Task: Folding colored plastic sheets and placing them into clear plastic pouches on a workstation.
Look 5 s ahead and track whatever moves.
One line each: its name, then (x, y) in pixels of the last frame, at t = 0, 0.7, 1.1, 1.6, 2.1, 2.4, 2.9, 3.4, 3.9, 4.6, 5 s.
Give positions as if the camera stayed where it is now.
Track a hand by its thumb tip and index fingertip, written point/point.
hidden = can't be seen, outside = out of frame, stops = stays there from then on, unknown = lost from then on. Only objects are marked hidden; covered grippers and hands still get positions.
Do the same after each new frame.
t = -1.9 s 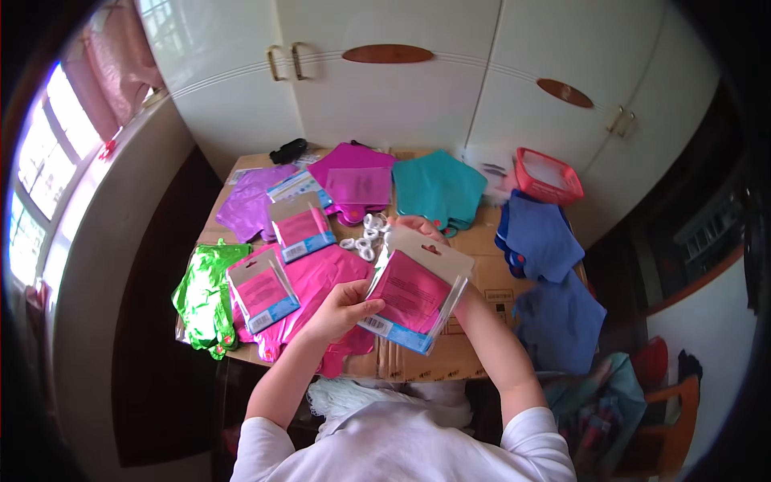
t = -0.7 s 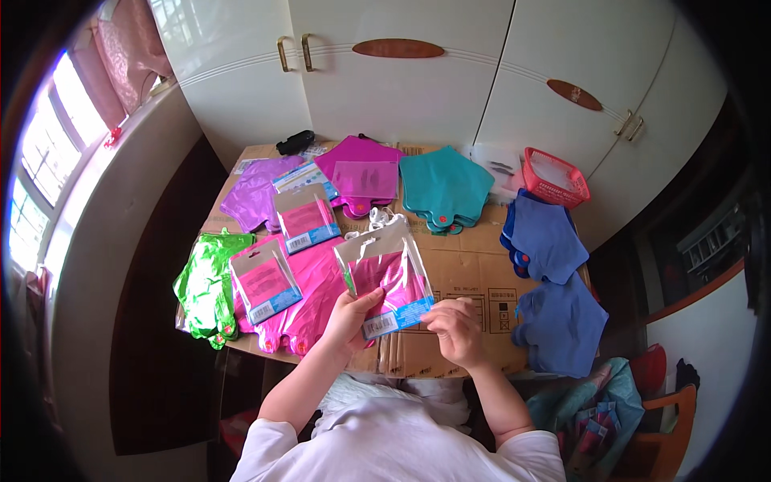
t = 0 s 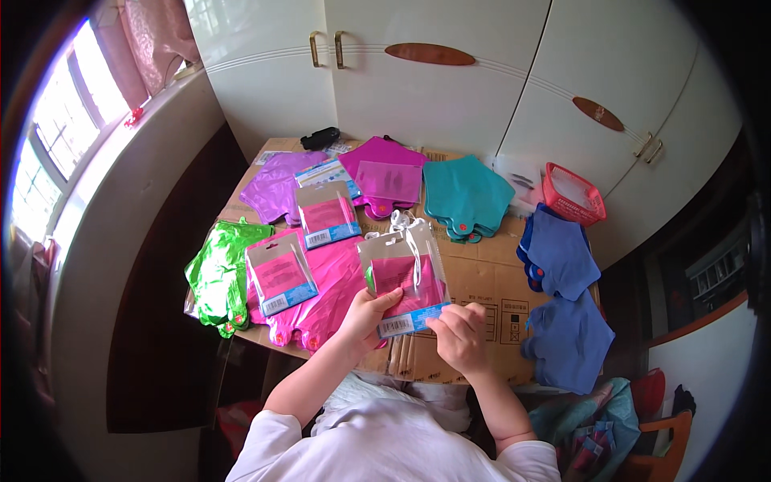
clear plastic pouch: (405, 280) (398, 270) (394, 260) (402, 270) (332, 206) (325, 192) (332, 205) stops
cardboard backing card with blue barcode strip: (405, 283) (398, 274) (395, 263) (421, 284) (490, 285) (485, 283) (484, 282) (502, 272) stops
bundle of pink, blue and green foil sheets: (405, 281) (397, 269) (393, 261) (419, 284) (488, 281) (489, 277) (488, 265) (536, 252) (437, 311) (436, 316) (435, 319)
left hand: (396, 285)/(400, 284) (389, 271)/(393, 269) (392, 275)/(394, 264) (355, 244)/(361, 248) (313, 179)/(317, 183) (298, 185)/(290, 180) (457, 334)/(471, 317) (477, 312)/(488, 291) (418, 268)/(425, 268) (414, 309)/(404, 278) (407, 307)/(401, 282)
right hand: (436, 324)/(430, 322) (414, 334)/(406, 329) (430, 305)/(429, 303) (453, 299)/(452, 306) (503, 307)/(495, 314) (492, 310)/(491, 309) (485, 276)/(509, 250) (552, 269)/(555, 248) (456, 320)/(461, 292) (453, 298)/(479, 271) (447, 301)/(471, 273)

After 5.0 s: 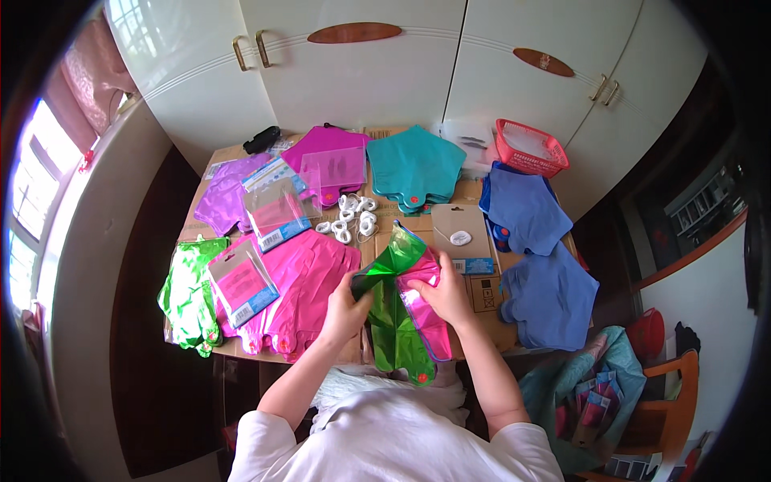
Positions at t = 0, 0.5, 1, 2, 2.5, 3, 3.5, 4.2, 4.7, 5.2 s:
bundle of pink, blue and green foil sheets: (402, 299) (400, 302) (406, 303) (400, 306) (401, 306) (403, 312) (405, 310) (417, 308) stops
left hand: (372, 291)/(362, 268) (363, 294)/(358, 282) (359, 292)/(347, 274) (413, 364)/(420, 367) (410, 362)/(418, 369) (364, 336)/(359, 326) (366, 319)/(351, 326) (385, 336)/(378, 336) (384, 335)/(376, 337) (378, 332)/(371, 335)
right hand: (411, 279)/(430, 246) (439, 294)/(448, 253) (408, 287)/(407, 264) (410, 265)/(415, 240) (379, 301)/(378, 268) (375, 307)/(374, 266) (377, 307)/(368, 281) (382, 305)/(377, 273) (383, 301)/(380, 275) (384, 330)/(378, 276)

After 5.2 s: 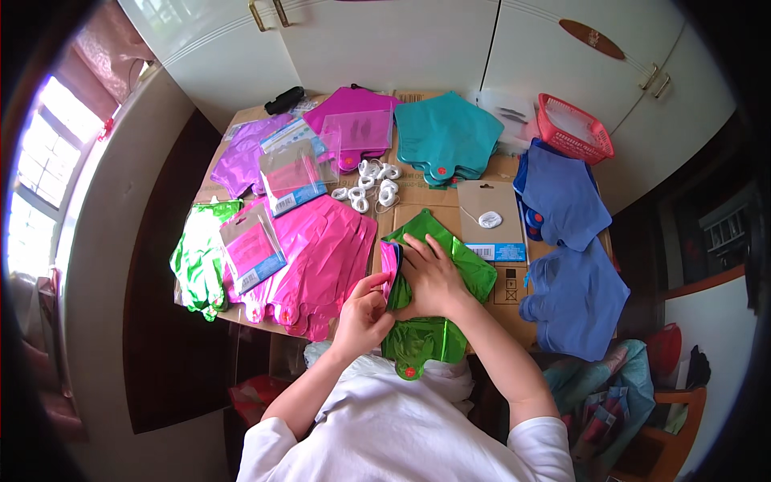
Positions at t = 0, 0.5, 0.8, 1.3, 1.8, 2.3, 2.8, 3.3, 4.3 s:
bundle of pink, blue and green foil sheets: (430, 292) (433, 290) (433, 289) (432, 289) (431, 289) (433, 288) (434, 289) (436, 286) (428, 269)
left hand: (387, 313)/(379, 315) (406, 313)/(397, 314) (413, 314)/(401, 313) (396, 317)/(404, 270) (395, 316)/(404, 269) (400, 294)/(407, 248) (389, 325)/(412, 258) (401, 344)/(422, 269) (413, 327)/(420, 253)
right hand: (394, 310)/(394, 251) (417, 266)/(416, 260) (415, 261)/(421, 256) (420, 264)/(422, 258) (409, 274)/(414, 252) (401, 316)/(409, 287) (402, 313)/(410, 286) (472, 269)/(500, 247) (462, 270)/(476, 250)

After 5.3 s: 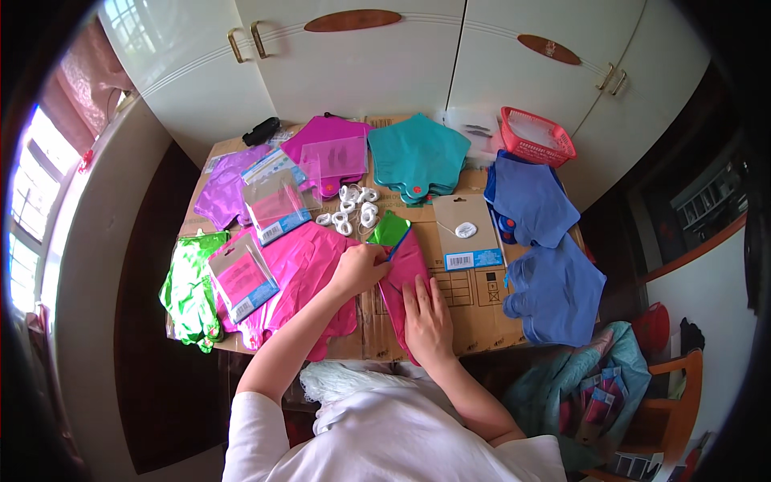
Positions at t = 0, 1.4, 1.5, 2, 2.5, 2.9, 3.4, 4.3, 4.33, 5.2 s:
left hand: (389, 267)/(382, 261) (413, 294)/(427, 282) (409, 284)/(422, 269) (410, 259)/(409, 227) (409, 259)/(408, 226) (409, 258)/(408, 225) (410, 258)/(409, 226) (407, 357)/(399, 292) (406, 361)/(399, 297) (386, 284)/(371, 282)
right hand: (411, 310)/(408, 285) (407, 316)/(405, 295) (405, 315)/(404, 295) (404, 317)/(403, 295) (440, 352)/(435, 337) (422, 299)/(420, 280) (421, 335)/(416, 316) (415, 322)/(412, 315) (415, 322)/(412, 315) (410, 320)/(406, 307)

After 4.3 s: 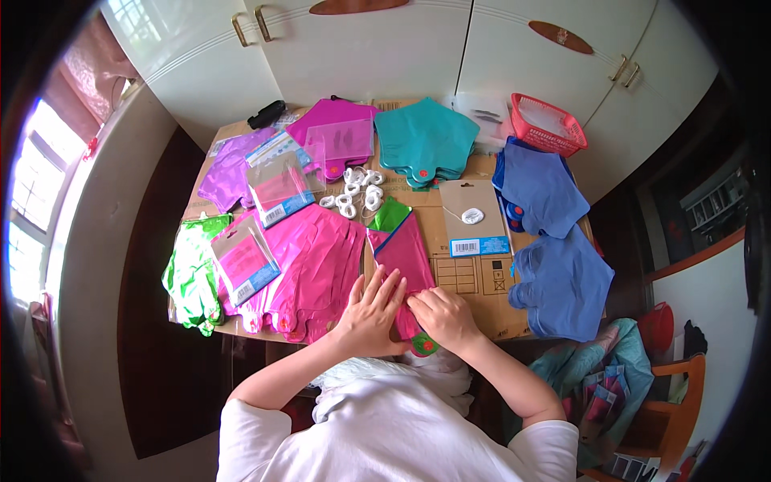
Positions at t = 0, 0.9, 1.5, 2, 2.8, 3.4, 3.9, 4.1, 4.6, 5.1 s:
bundle of pink, blue and green foil sheets: (405, 272) (403, 274) (404, 272) (399, 273) (401, 275) (405, 274) (411, 289) (410, 293) (414, 304) (417, 310)
left hand: (407, 349)/(402, 283) (389, 270)/(374, 267) (386, 283)/(369, 269) (393, 314)/(399, 280) (383, 271)/(370, 262) (387, 276)/(375, 266) (386, 281)/(385, 274) (380, 285)/(385, 275) (380, 293)/(399, 281) (382, 299)/(400, 281)
right hand: (417, 309)/(414, 302) (412, 307)/(409, 293) (411, 307)/(407, 289) (412, 307)/(401, 290) (413, 306)/(401, 288) (412, 306)/(404, 286) (414, 305)/(407, 286) (413, 306)/(412, 279) (421, 306)/(422, 281) (430, 283)/(417, 277)

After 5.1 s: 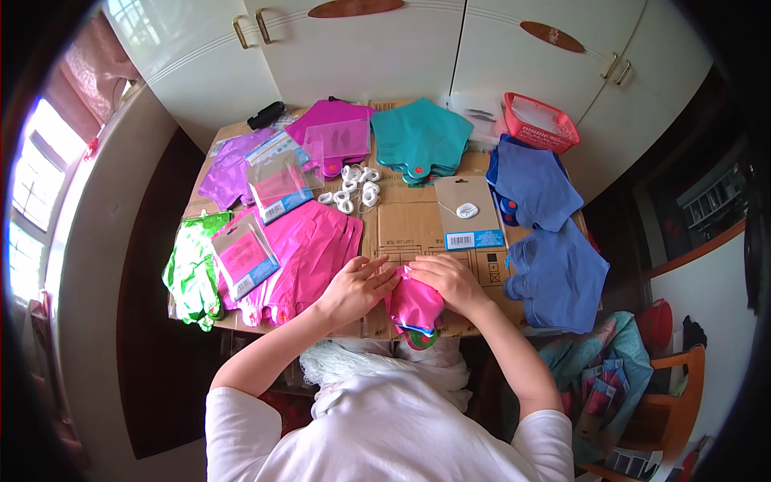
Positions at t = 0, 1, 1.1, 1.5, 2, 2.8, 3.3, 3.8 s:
left hand: (380, 292)/(397, 274) (387, 344)/(401, 318) (385, 342)/(399, 327) (386, 323)/(383, 313) (372, 299)/(376, 295) (376, 294)/(376, 290) (391, 286)/(390, 286) (398, 281)/(393, 273)
right hand: (427, 276)/(414, 271) (433, 335)/(418, 279) (439, 345)/(416, 294) (438, 314)/(435, 304) (430, 294)/(418, 290) (418, 301)/(424, 295) (426, 279)/(426, 276) (431, 272)/(434, 266)

